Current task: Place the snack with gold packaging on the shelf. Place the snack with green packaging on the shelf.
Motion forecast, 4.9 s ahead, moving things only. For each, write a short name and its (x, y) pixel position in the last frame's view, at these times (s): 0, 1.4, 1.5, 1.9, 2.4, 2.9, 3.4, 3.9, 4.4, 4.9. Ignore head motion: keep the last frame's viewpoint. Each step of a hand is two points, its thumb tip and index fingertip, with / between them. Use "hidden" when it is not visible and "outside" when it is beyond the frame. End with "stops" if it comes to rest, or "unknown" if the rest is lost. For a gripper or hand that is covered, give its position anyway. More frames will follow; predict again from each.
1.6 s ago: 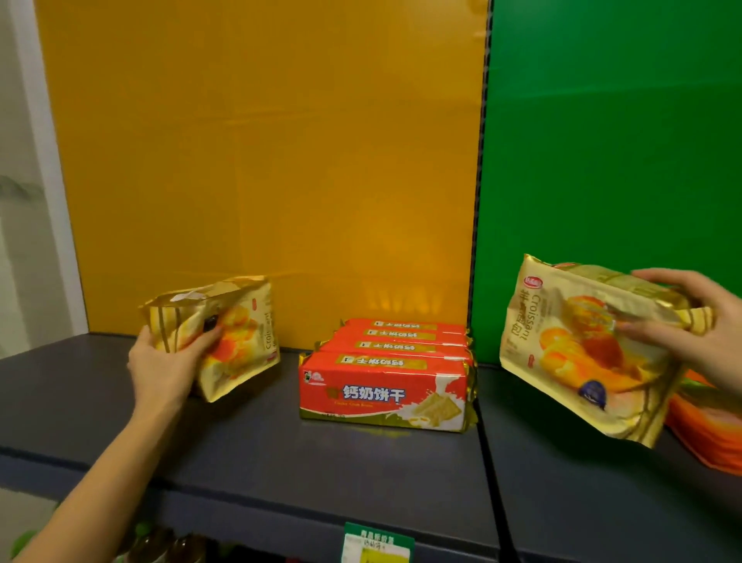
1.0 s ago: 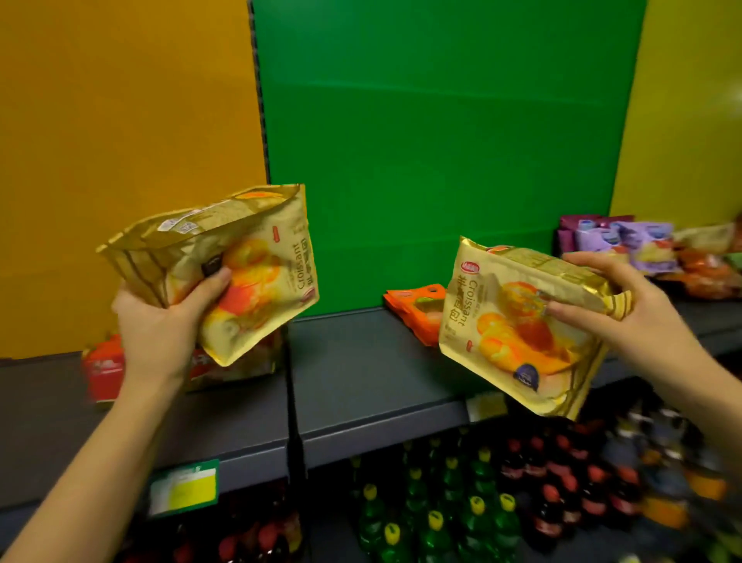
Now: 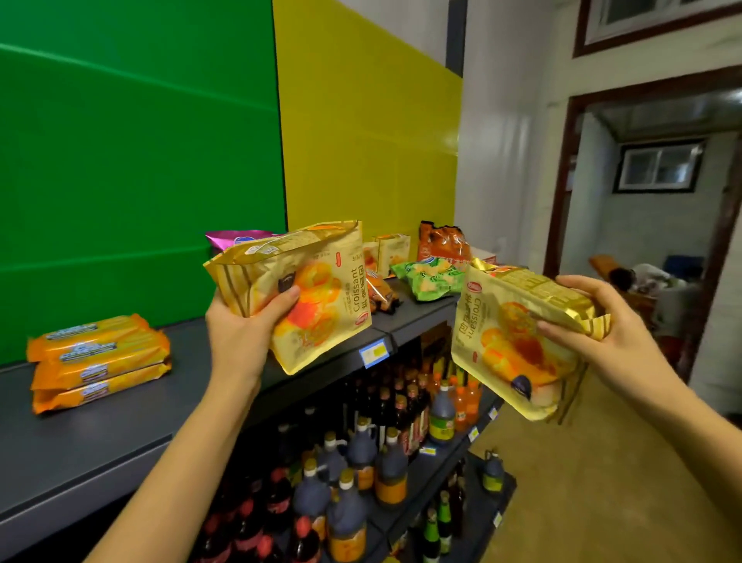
gold croissant bag: (299, 296) (397, 232) (393, 236) (384, 249) (381, 262) stops
gold croissant bag: (522, 337) (453, 224) (445, 225) (426, 234) (418, 252) stops
green chip bag: (424, 282) (424, 282) (424, 282) (424, 282) (424, 282) (424, 282) (429, 284) (433, 279) (419, 276) (339, 326)
green chip bag: (446, 274) (446, 274) (446, 274) (446, 274) (446, 274) (446, 274) (449, 274) (449, 277) (460, 252) (413, 273)
left hand: (297, 290)/(268, 268) (400, 226)/(372, 218) (391, 231)/(376, 222) (380, 244)/(368, 238) (375, 262)/(346, 238) (389, 248)/(374, 235) (440, 272)/(412, 269) (442, 273)/(418, 262) (436, 270)/(406, 264) (368, 311)/(316, 312)
right hand: (537, 326)/(550, 275) (457, 220)/(455, 201) (450, 221)/(448, 204) (436, 228)/(428, 211) (431, 248)/(414, 232) (427, 241)/(415, 222) (440, 264)/(428, 265) (442, 272)/(429, 256) (453, 250)/(439, 232) (409, 276)/(392, 246)

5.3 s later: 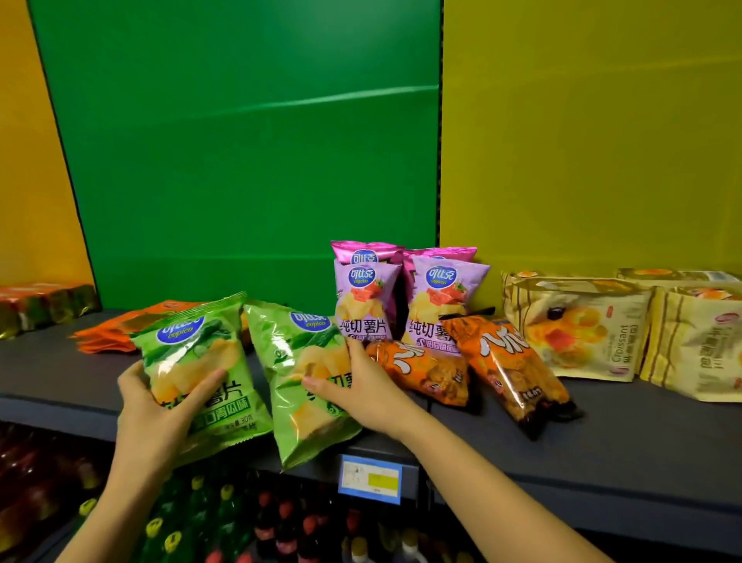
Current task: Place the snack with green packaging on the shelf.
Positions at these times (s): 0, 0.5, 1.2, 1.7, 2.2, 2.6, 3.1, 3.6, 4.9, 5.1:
green chip bag: (203, 377) (230, 342) (329, 325) (345, 328) (347, 329) (349, 331) (354, 332) (349, 337) (348, 348) (352, 347)
green chip bag: (304, 380) (312, 361) (447, 327) (450, 335) (451, 339) (453, 340) (448, 338) (444, 340) (451, 354) (443, 353)
left hand: (224, 374)/(167, 353) (248, 341)/(201, 318) (338, 325)/(304, 299) (354, 327)/(320, 300) (355, 335)/(353, 310) (356, 334)/(356, 315) (359, 331)/(350, 313) (356, 334)/(324, 302) (336, 325)/(306, 304) (328, 319)/(317, 294)
right hand: (301, 377)/(327, 333) (306, 363)/(336, 317) (409, 340)/(469, 308) (419, 341)/(476, 307) (416, 331)/(461, 306) (420, 323)/(476, 291) (415, 322)/(456, 305) (404, 319)/(467, 294) (423, 312)/(490, 289) (440, 300)/(490, 267)

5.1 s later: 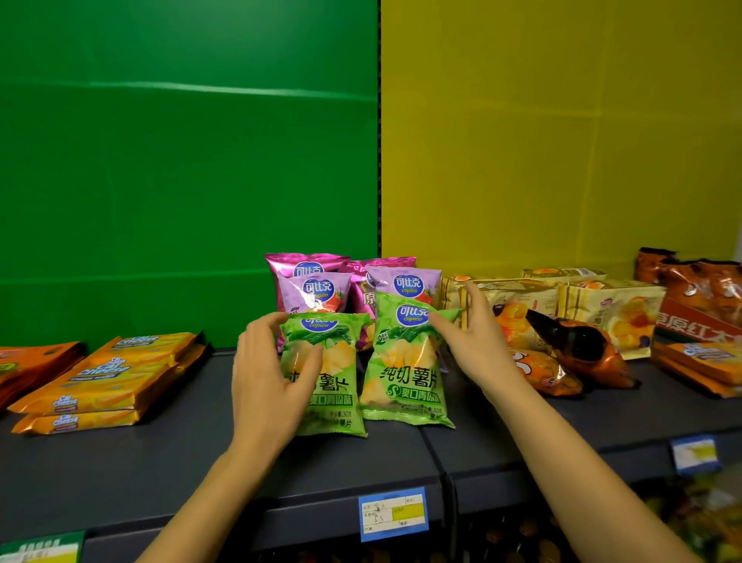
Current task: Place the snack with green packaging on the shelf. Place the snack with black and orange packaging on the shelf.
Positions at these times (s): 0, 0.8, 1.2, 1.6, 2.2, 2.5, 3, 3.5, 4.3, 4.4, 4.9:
black and orange snack bag: (543, 374) (543, 374) (527, 367) (523, 359) (614, 320) (734, 296) outside outside outside outside outside
black and orange snack bag: (586, 351) (586, 351) (580, 354) (586, 362) (688, 329) outside outside outside outside outside outside
left hand: (318, 344)/(293, 316) (503, 367)/(451, 348) (498, 361)/(459, 361) (529, 348)/(476, 348) (598, 314)/(557, 286) (707, 294)/(672, 263) outside outside outside/(737, 281) outside/(733, 284) (730, 295)/(699, 274)
right hand: (425, 309)/(461, 273) (609, 351)/(591, 325) (605, 365)/(565, 338) (608, 372)/(575, 343) (706, 329)/(702, 305) outside outside outside outside outside outside

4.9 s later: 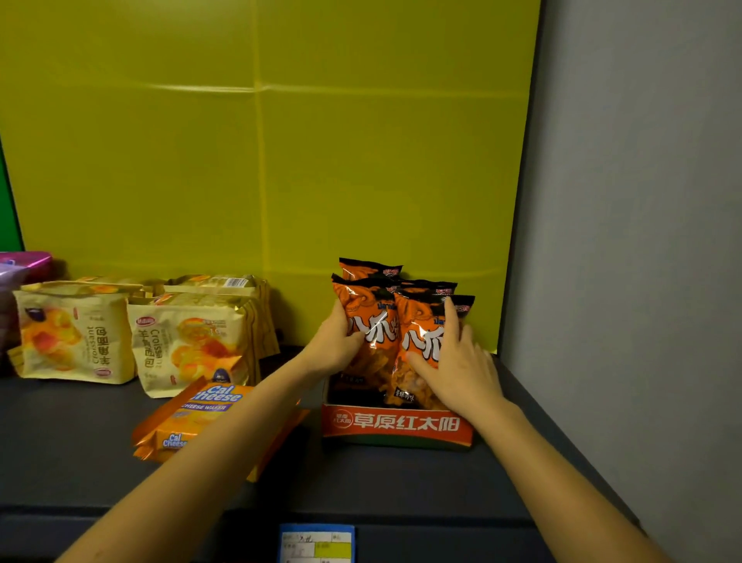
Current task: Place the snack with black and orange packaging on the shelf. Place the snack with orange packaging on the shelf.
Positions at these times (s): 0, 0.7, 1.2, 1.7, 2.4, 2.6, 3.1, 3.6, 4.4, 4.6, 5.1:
black and orange snack bag: (369, 334) (346, 338) (346, 338) (346, 338) (346, 338) (346, 338) hidden hidden hidden hidden hidden
orange Cal Cheese wafer pack: (203, 416) (203, 416) (213, 422) (268, 366) (256, 385) (149, 398) outside outside outside outside outside
orange Cal Cheese wafer pack: (185, 450) (185, 450) (185, 450) (236, 438) (142, 471) outside hidden hidden outside outside outside
left hand: (364, 328)/(354, 297) (264, 336)/(265, 332) (115, 443)/(127, 433) (227, 426)/(195, 426) (128, 465)/(125, 445) outside unknown
right hand: (406, 347)/(451, 293) (368, 340)/(371, 303) (207, 463)/(264, 392) (259, 418)/(307, 324) (248, 442)/(288, 334) (141, 456)/(188, 338) outside outside outside outside outside

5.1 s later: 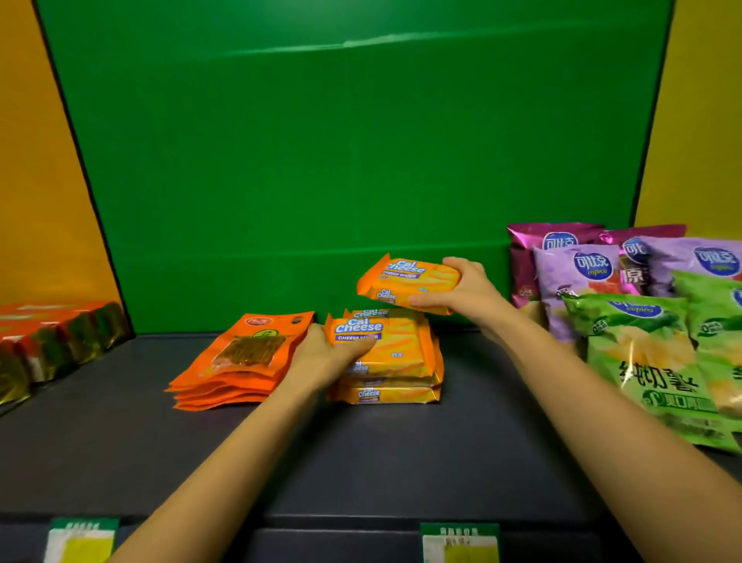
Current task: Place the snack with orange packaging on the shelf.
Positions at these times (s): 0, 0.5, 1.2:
orange Cal Cheese wafer pack: (408, 284) (378, 309) (380, 307)
left hand: (375, 339)/(345, 333) (371, 344)/(356, 329) (345, 334)/(364, 344)
right hand: (407, 300)/(440, 257) (383, 320)/(397, 291) (421, 324)/(391, 336)

